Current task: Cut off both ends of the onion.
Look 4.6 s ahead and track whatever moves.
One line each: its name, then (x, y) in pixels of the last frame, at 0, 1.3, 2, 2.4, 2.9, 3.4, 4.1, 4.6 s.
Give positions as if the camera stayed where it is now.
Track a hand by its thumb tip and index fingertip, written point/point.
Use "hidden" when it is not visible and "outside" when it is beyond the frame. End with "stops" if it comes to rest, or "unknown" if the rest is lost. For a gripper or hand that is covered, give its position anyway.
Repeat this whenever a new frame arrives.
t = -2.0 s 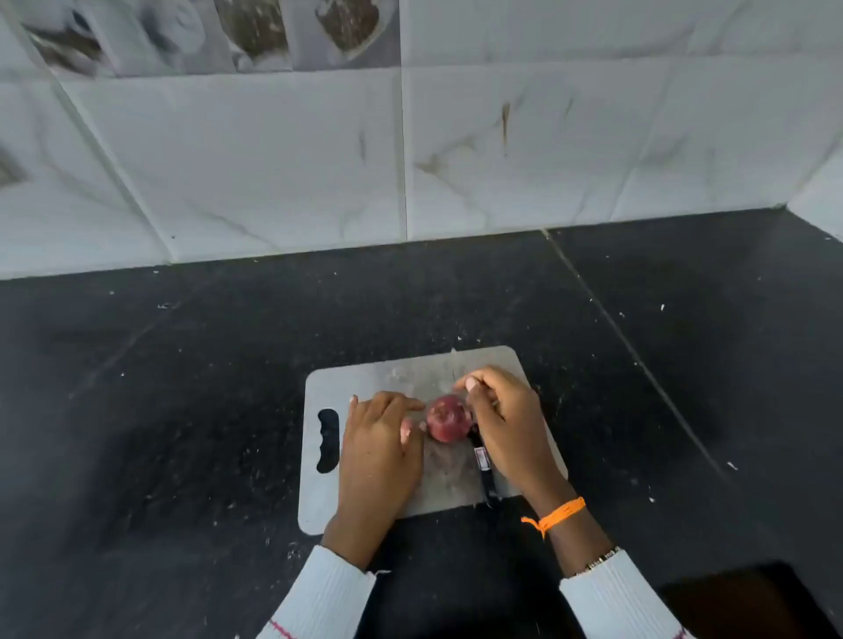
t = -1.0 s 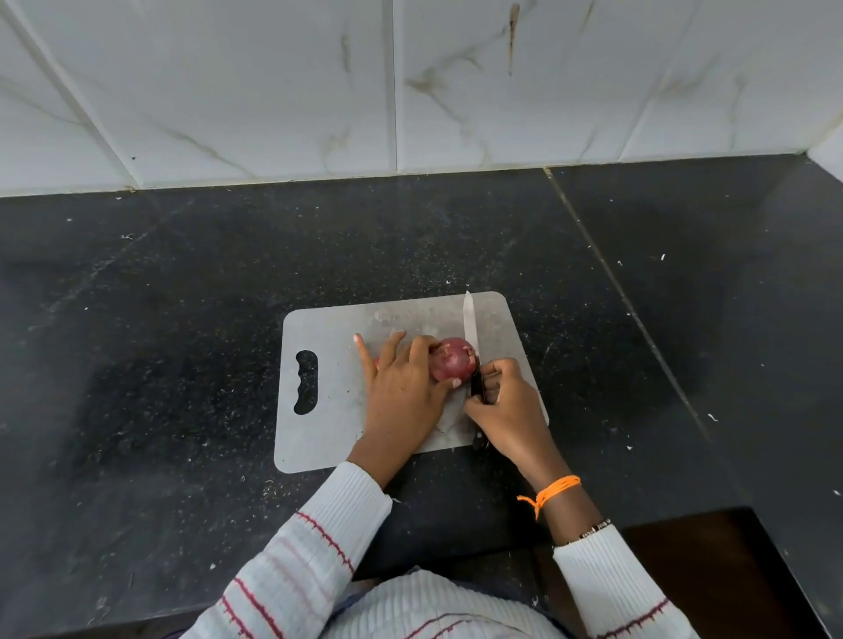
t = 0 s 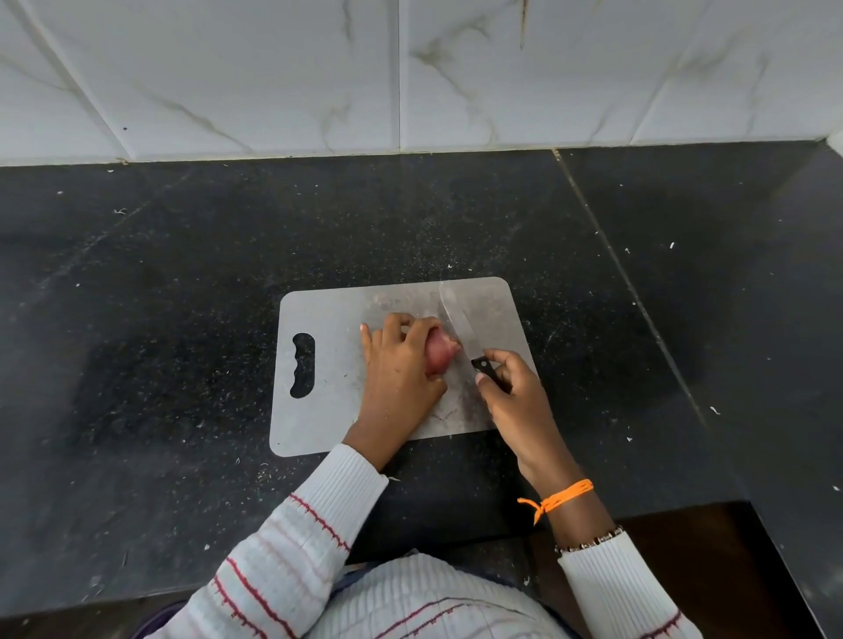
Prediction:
black-handled knife: (473, 356) (474, 367) (468, 355) (469, 365) (472, 349) (472, 322) (476, 329) (471, 362)
left hand: (441, 372)/(435, 319) (444, 351)/(432, 313) (442, 361)/(446, 327) (444, 353)/(442, 321) (447, 346)/(430, 319) (443, 377)/(445, 327) (454, 369)/(450, 331) (449, 371)/(436, 326)
right hand: (476, 369)/(476, 347) (475, 391)/(479, 387) (479, 379)/(475, 374) (477, 398)/(470, 394) (487, 380)/(482, 369) (469, 353)/(464, 346) (485, 344)/(477, 361) (477, 386)/(477, 405)

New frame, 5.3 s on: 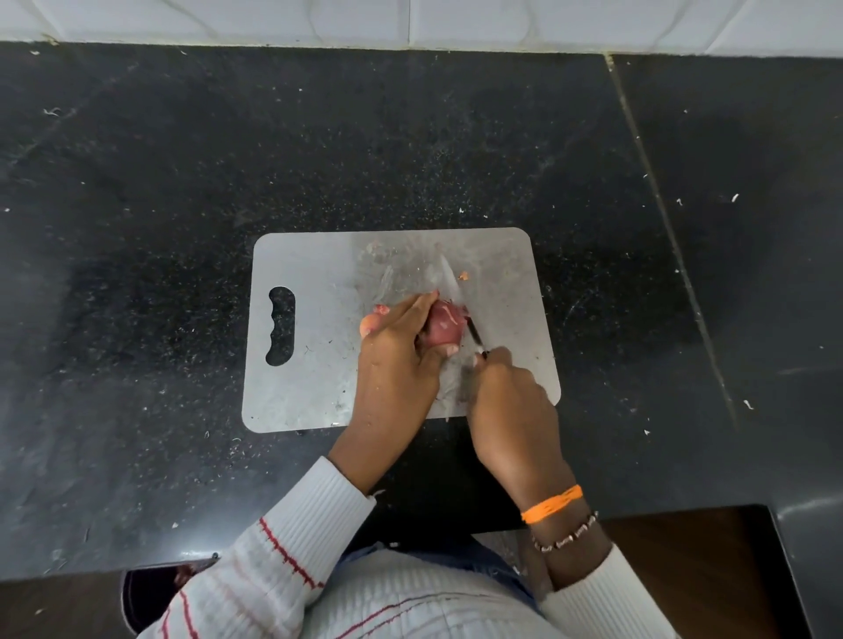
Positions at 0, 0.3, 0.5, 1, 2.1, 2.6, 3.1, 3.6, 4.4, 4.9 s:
red onion: (444, 324) (443, 324) (450, 329) (462, 332) (451, 331) (449, 328) (444, 312) (442, 312) (445, 309) (449, 310)
black-handled knife: (474, 335) (496, 311) (502, 311) (501, 286) (522, 294) (545, 285) (486, 337) (483, 337) (479, 338) (474, 320)
left hand: (448, 344)/(433, 288) (459, 345)/(447, 293) (448, 341)/(448, 283) (460, 352)/(446, 313) (461, 359)/(460, 298) (448, 343)/(449, 293) (457, 336)/(446, 283) (458, 336)/(445, 284) (446, 341)/(446, 288) (451, 333)/(447, 278)
right hand: (478, 348)/(484, 361) (489, 335)/(491, 357) (495, 343)/(493, 355) (486, 327)/(483, 314) (474, 321)/(485, 317) (514, 316)/(516, 313) (491, 361)/(478, 379) (486, 366)/(481, 388) (471, 371)/(475, 380) (472, 353)/(472, 364)

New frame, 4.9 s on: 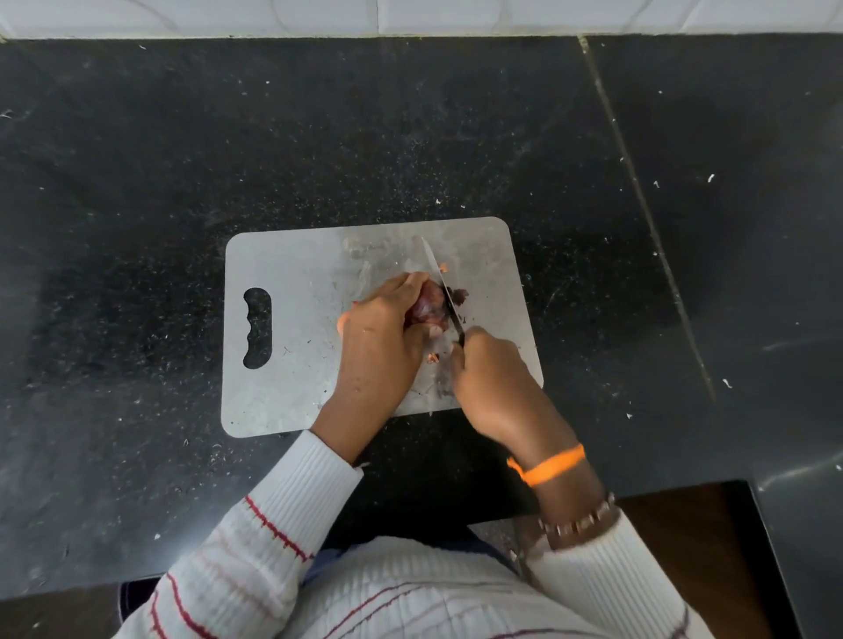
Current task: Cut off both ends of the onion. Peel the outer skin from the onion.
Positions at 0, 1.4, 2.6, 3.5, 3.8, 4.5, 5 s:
red onion: (428, 304) (429, 321) (408, 301) (407, 298) (401, 290) (405, 293) (410, 297)
black-handled knife: (453, 314) (462, 325) (458, 342) (402, 395) (402, 390) (409, 403) (492, 328)
left hand: (431, 328)/(424, 272) (443, 351)/(442, 283) (440, 324)/(407, 267) (403, 259)/(435, 284) (386, 261)/(440, 272) (382, 259)/(432, 271) (401, 277)/(410, 284)
right hand: (452, 347)/(453, 359) (463, 333)/(451, 345) (467, 356)/(468, 362) (435, 359)/(431, 395) (435, 372)/(428, 401) (428, 374)/(421, 400) (494, 324)/(495, 322)

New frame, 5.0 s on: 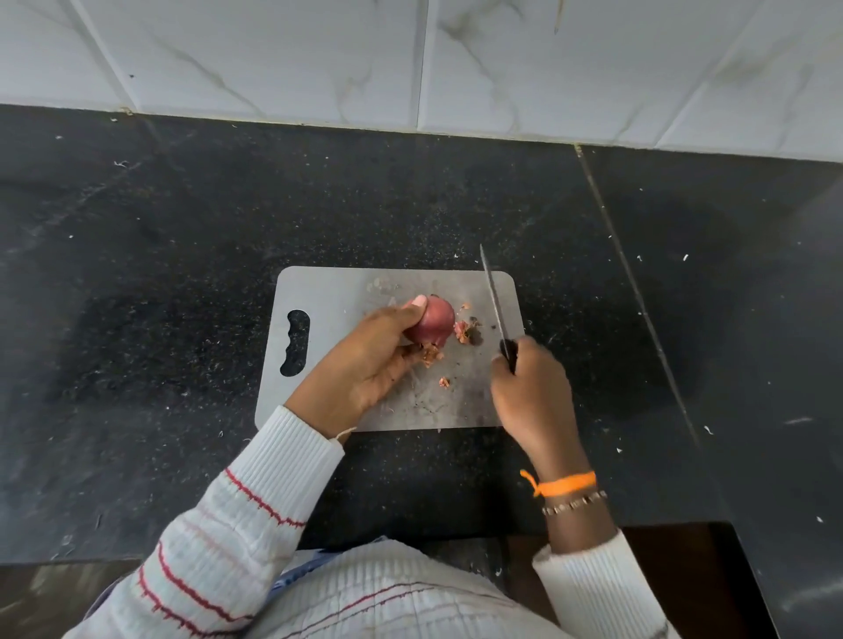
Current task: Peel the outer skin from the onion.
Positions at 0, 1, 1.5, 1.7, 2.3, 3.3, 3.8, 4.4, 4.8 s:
red onion: (431, 321) (435, 336) (422, 345) (434, 335) (420, 337) (421, 343) (415, 345) (422, 352) (432, 357)
black-handled knife: (501, 323) (457, 327) stops
left hand: (426, 302)/(431, 313) (425, 310)/(440, 330) (411, 299)/(444, 346) (429, 337)/(442, 338) (431, 340)/(430, 343) (419, 335)/(432, 325) (395, 306)/(439, 341) (428, 314)/(458, 351) (439, 336)/(456, 350)
right hand: (499, 349)/(500, 350) (436, 352)/(448, 313) (413, 361)/(426, 315) (438, 345)/(452, 310) (443, 340)/(444, 314) (442, 347)/(447, 325) (438, 341)/(441, 321) (438, 345)/(440, 329) (457, 334)/(453, 325)

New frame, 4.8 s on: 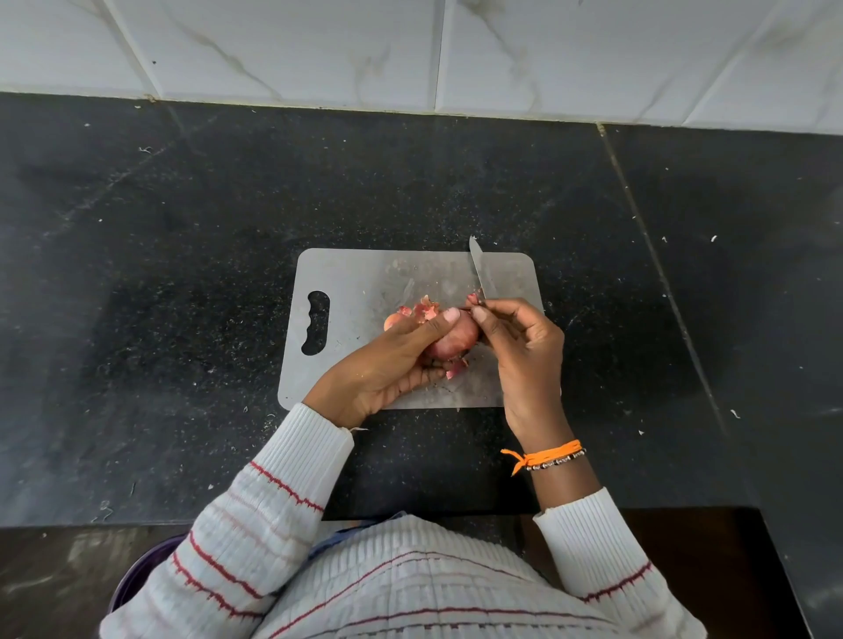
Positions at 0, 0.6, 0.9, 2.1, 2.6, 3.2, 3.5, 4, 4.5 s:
red onion: (452, 335) (446, 332) (445, 326) (471, 322) (490, 311) (474, 311) (460, 317) (457, 321) (466, 332)
left hand: (459, 314)/(475, 328) (460, 345)/(457, 319) (457, 347)/(431, 304) (448, 305)/(456, 300) (449, 305)/(459, 294) (454, 321)/(465, 293) (460, 334)/(456, 305) (471, 330)/(445, 305) (459, 348)/(462, 323)
right hand: (477, 312)/(473, 303) (501, 299)/(502, 288) (488, 310)/(488, 288) (445, 344)/(473, 293) (472, 329)/(498, 286) (483, 328)/(483, 283) (487, 319)/(478, 296) (481, 302)/(481, 301) (492, 309)/(493, 310)

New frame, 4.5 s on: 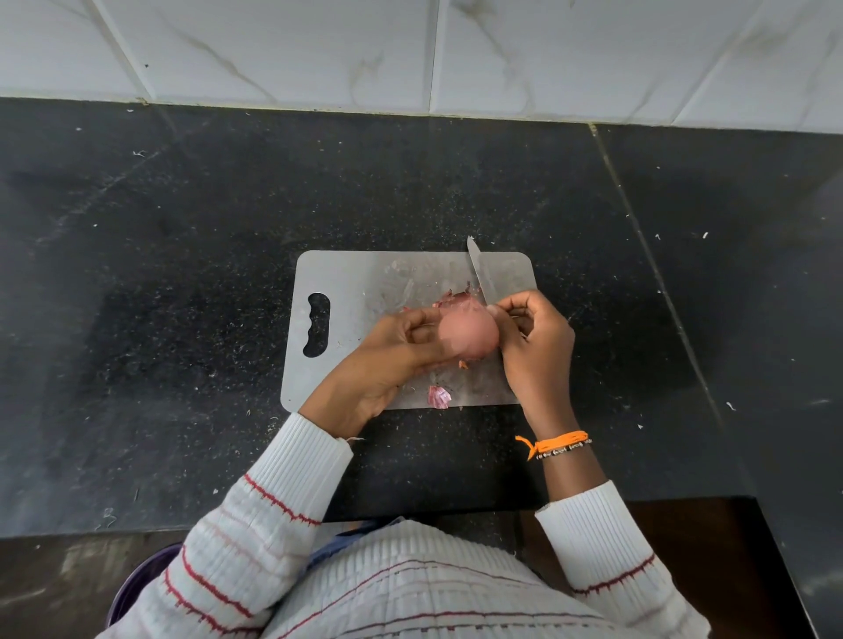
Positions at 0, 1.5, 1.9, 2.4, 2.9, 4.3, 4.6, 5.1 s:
red onion: (468, 331) (449, 327) (450, 330) (441, 331) (444, 334) (447, 318) (446, 324) (450, 329)
left hand: (462, 347)/(464, 322) (458, 335)/(458, 309) (458, 335)/(460, 315) (421, 296)/(453, 308) (450, 323)/(459, 308) (444, 311)/(447, 306) (442, 303)/(451, 308) (455, 308)/(460, 314)
right hand: (493, 308)/(494, 309) (473, 315)/(471, 303) (475, 314)/(477, 309) (499, 303)/(491, 308) (464, 317)/(458, 305) (500, 313)/(495, 308) (466, 306)/(462, 291) (471, 311)/(470, 304)

